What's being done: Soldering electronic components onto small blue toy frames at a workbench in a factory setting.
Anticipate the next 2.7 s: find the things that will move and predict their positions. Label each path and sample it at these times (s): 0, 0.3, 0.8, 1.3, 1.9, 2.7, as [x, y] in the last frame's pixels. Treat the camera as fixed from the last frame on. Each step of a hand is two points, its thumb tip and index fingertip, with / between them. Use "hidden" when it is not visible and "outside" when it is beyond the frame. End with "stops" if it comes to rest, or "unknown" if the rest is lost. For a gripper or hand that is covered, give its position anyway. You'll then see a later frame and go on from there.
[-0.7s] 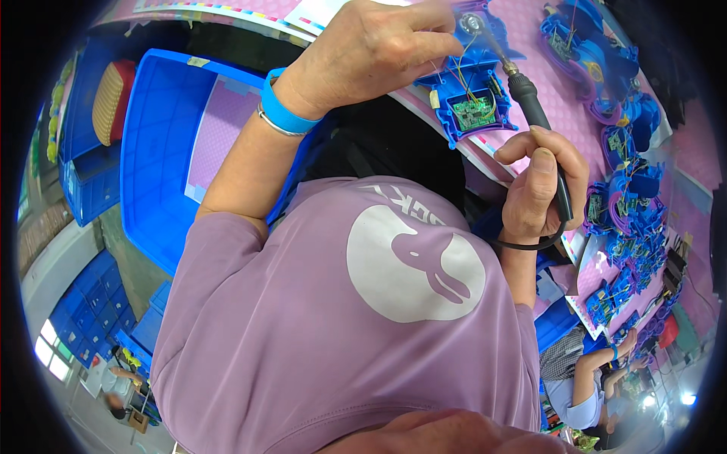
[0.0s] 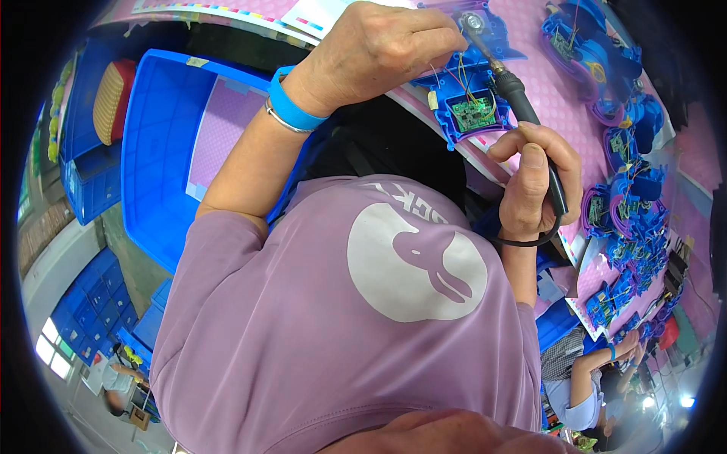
black-handled soldering iron: [527, 116] [530, 117] [533, 120] [559, 127] [561, 143] [638, 130]
blue toy frame with circuit board: [467, 79] [467, 79] [467, 79] [469, 72] outside outside
left hand: [445, 47]/[454, 40] [445, 47]/[457, 39] [447, 49]/[459, 42] [415, 90]/[450, 72] outside [537, 16]/[562, 22]
right hand: [530, 148]/[527, 122] [531, 149]/[528, 125] [535, 153]/[533, 130] [561, 166]/[561, 139] [559, 177]/[559, 153] [627, 148]/[632, 131]

